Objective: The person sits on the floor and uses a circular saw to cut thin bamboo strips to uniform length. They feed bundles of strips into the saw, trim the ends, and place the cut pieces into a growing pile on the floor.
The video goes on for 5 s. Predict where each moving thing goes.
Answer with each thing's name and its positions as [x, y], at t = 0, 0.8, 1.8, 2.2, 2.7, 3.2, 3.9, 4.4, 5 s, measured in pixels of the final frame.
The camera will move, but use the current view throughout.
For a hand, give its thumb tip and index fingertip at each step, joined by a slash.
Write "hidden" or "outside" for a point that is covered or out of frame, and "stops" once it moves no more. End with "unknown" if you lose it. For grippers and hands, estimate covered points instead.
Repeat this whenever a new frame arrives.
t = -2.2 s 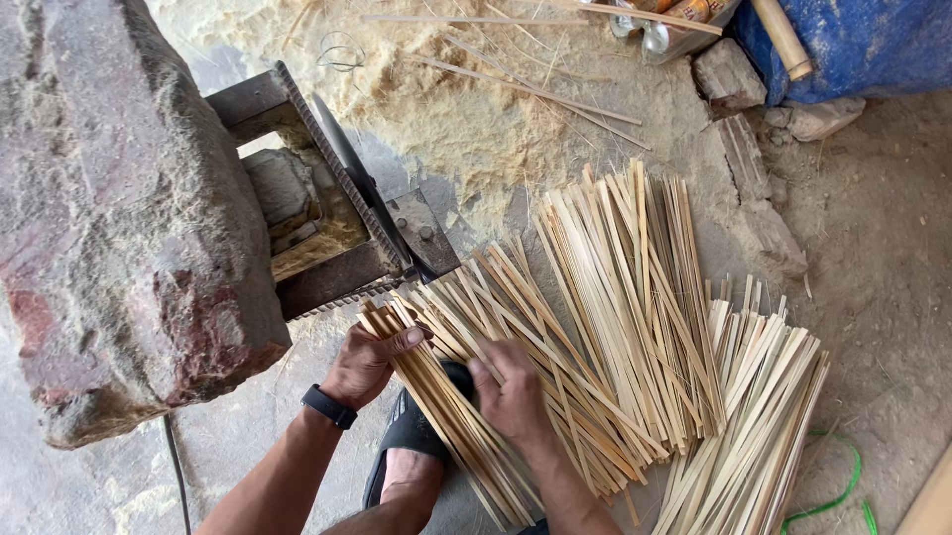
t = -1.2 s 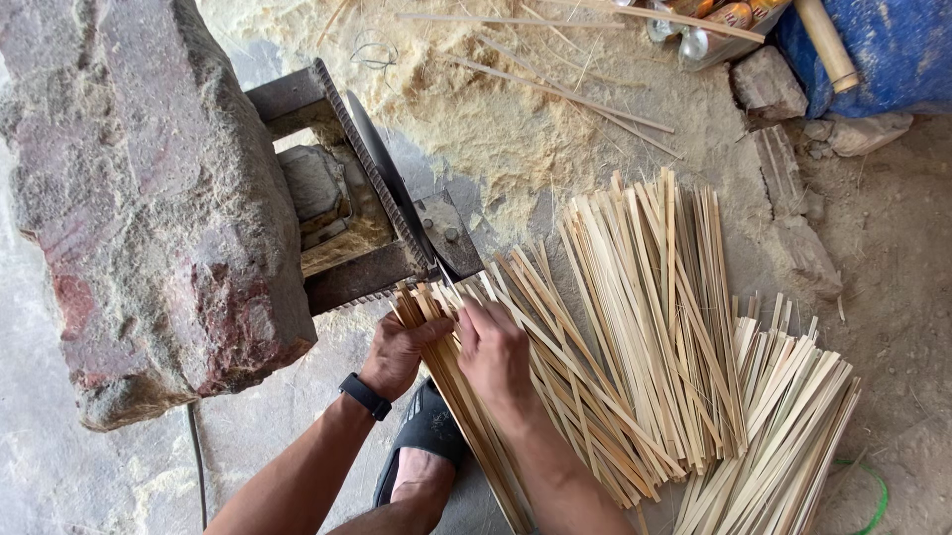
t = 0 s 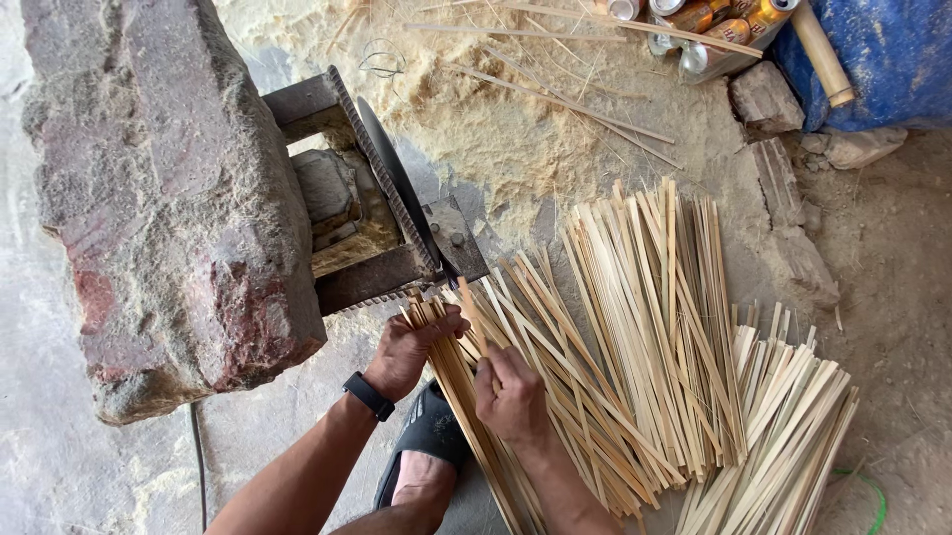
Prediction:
right hand: [483, 361]/[483, 338] [482, 333]/[479, 323] [486, 336]/[491, 325] [478, 323]/[476, 313] [485, 369]/[488, 349] [470, 311]/[468, 302] [511, 366]/[498, 347] [468, 307]/[464, 307] [482, 331]/[481, 320]

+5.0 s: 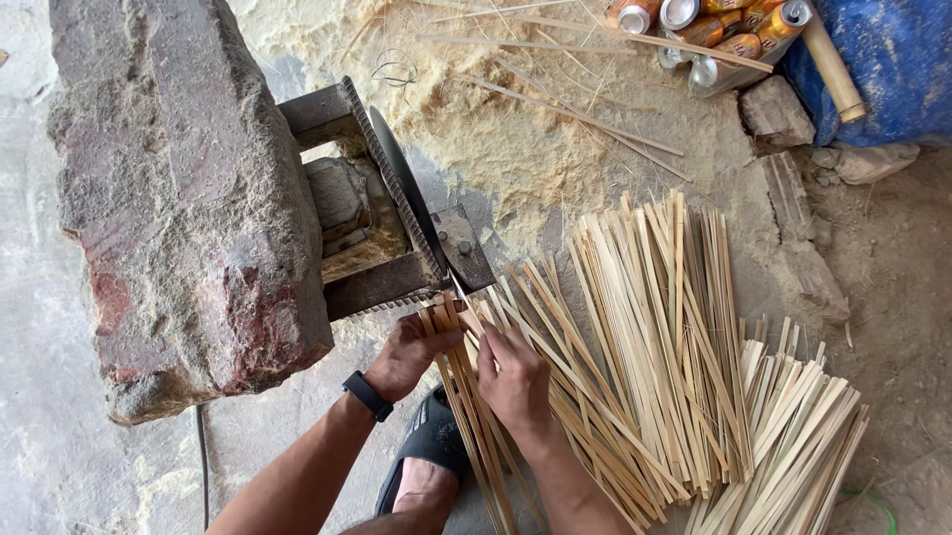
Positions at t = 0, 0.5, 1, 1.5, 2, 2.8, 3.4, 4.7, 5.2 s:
bundle of bamboo strips: [472, 413] [468, 416] [463, 418] [469, 417] [466, 424] [449, 408] [466, 405] [468, 416] [468, 415]
left hand: [460, 337]/[463, 328] [461, 335]/[462, 333] [455, 326]/[459, 325] [462, 334]/[465, 334] [457, 348]/[441, 329] [413, 328]/[422, 308] [449, 341]/[450, 328] [451, 331]/[457, 327] [451, 331]/[456, 326]
right hand: [487, 340]/[487, 329] [492, 376]/[503, 354] [501, 385]/[498, 376] [492, 344]/[494, 373] [479, 326]/[476, 347] [505, 359]/[500, 345] [475, 318]/[473, 323] [518, 370]/[510, 368] [516, 378]/[509, 373]

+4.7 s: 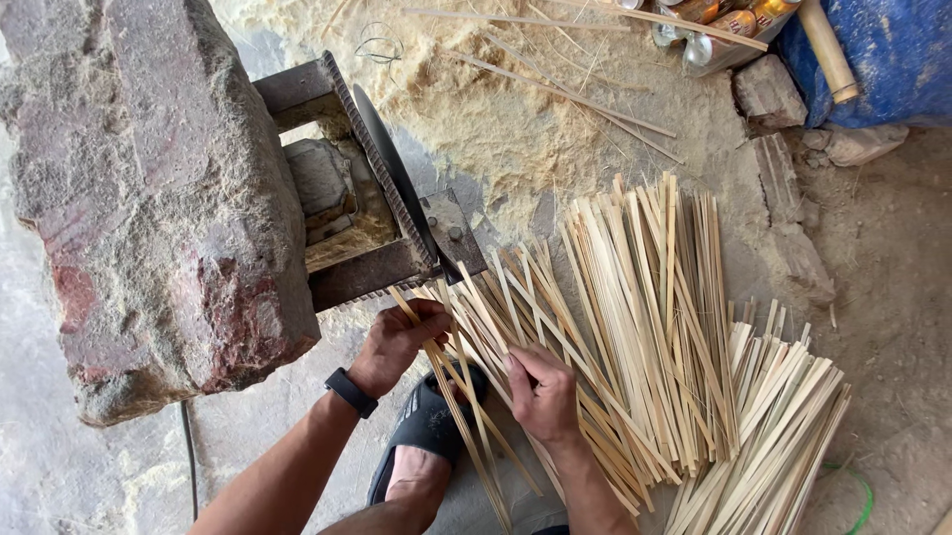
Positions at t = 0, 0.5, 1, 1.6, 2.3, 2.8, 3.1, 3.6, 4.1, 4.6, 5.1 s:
bundle of bamboo strips: [461, 404] [461, 404] [459, 404] [459, 399] [467, 397] [463, 401] [479, 402] [486, 344] hidden hidden hidden
loose pile of cut bamboo strips: [580, 379] [580, 379] [580, 379] [580, 379] [580, 379] [580, 379] [580, 379] [580, 379] [580, 379] [587, 380] [673, 366]
left hand: [443, 319]/[449, 315] [443, 320]/[447, 314] [443, 318]/[448, 316] [443, 330]/[452, 311] [449, 316]/[455, 315] [458, 353]/[466, 343] [451, 331]/[461, 325] [460, 311]/[469, 305] [446, 318]/[458, 318] [462, 358]/[470, 353] [434, 374]/[440, 367]
right hand: [511, 358]/[503, 355] [509, 366]/[501, 361] [465, 312]/[468, 301] [485, 348]/[479, 344] [485, 332]/[482, 326] [473, 318]/[471, 314] [485, 332]/[479, 329] [480, 332]/[479, 318] [508, 378]/[525, 341] [561, 440]/[595, 380] [603, 383]/[657, 341]

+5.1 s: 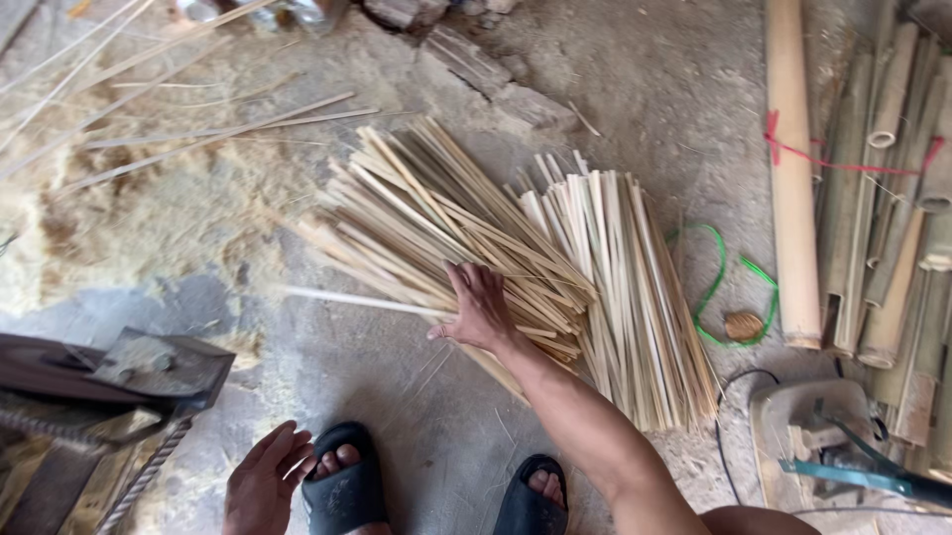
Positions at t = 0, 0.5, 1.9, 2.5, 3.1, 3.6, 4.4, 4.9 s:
thick bundle of bamboo strips: hidden hidden [476, 399] [420, 441] [393, 465] [363, 464] [342, 451] [344, 458]
loose pile of cut bamboo strips: [439, 282] [400, 311] stops
thin bamboo strip: hidden hidden hidden [578, 438] [375, 378] [339, 374] hidden hidden
left hand: [283, 438]/[292, 425] [289, 425]/[296, 419] [449, 388]/[460, 333] [375, 390]/[373, 354] [359, 427]/[352, 396] [347, 442]/[342, 413] [294, 434]/[290, 399] [263, 414]/[261, 392]
right hand: [437, 327]/[449, 262] [608, 318]/[664, 304] [501, 438]/[510, 412] [605, 379]/[622, 373] [375, 384]/[374, 377] [315, 371]/[313, 363] [347, 489]/[355, 426] [326, 425]/[329, 417]

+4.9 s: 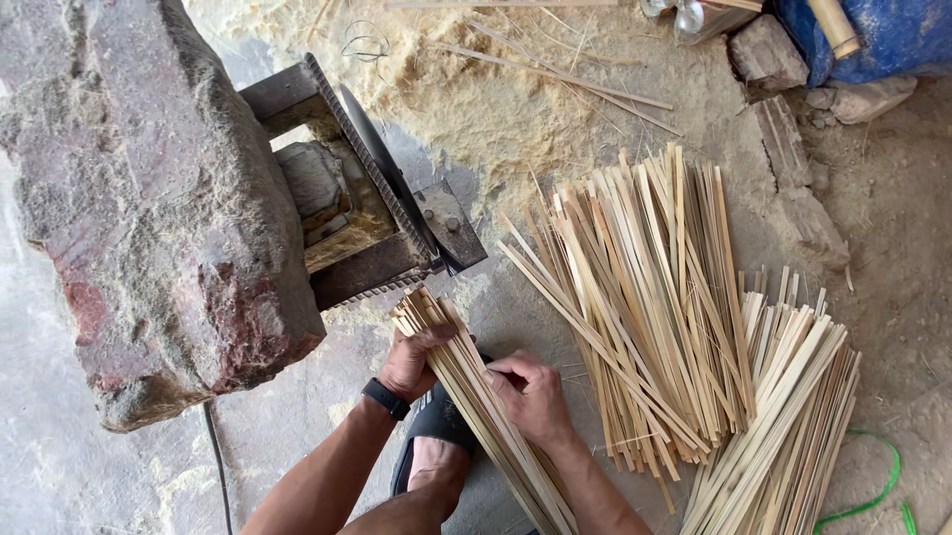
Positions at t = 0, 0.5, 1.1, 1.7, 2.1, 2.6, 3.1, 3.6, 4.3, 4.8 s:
thick bundle of bamboo strips: [485, 413] [478, 401] [482, 399] [487, 403] [491, 401] stops
flat bamboo strip: hidden [499, 322] [511, 339] [534, 349] [576, 31] stops
right hand: [485, 375]/[486, 369] [487, 310]/[493, 309] [505, 336]/[505, 336] [530, 338]/[525, 333] [486, 337]/[495, 313] [484, 310]/[481, 309] [501, 332]/[506, 312] [494, 332]/[488, 322] [510, 331]/[494, 333] [496, 341]/[493, 328]

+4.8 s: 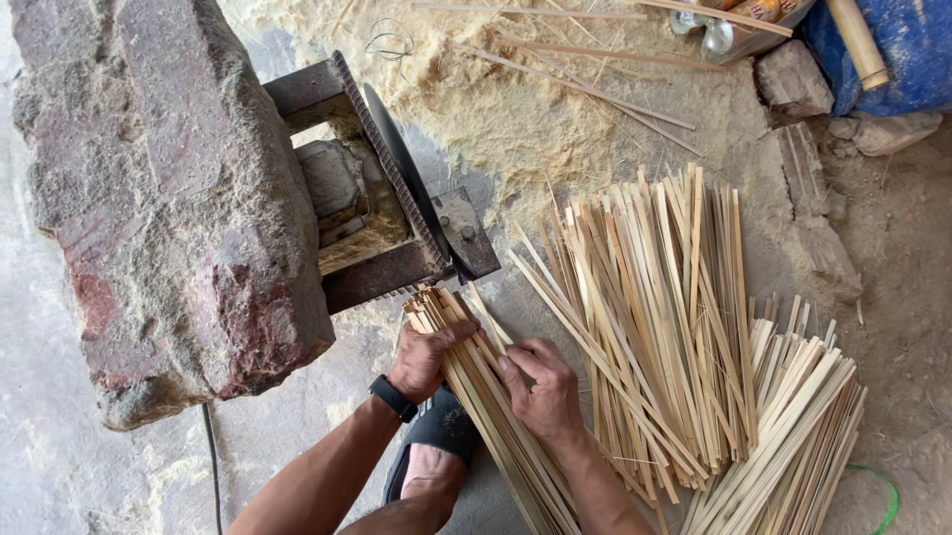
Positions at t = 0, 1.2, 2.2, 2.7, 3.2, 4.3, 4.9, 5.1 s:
right hand: [505, 360]/[502, 346] [523, 361]/[525, 339] [505, 361]/[511, 341] [502, 365]/[500, 352] [490, 328]/[492, 315] [475, 307]/[477, 292] [513, 353]/[510, 346] [500, 342]/[497, 333]

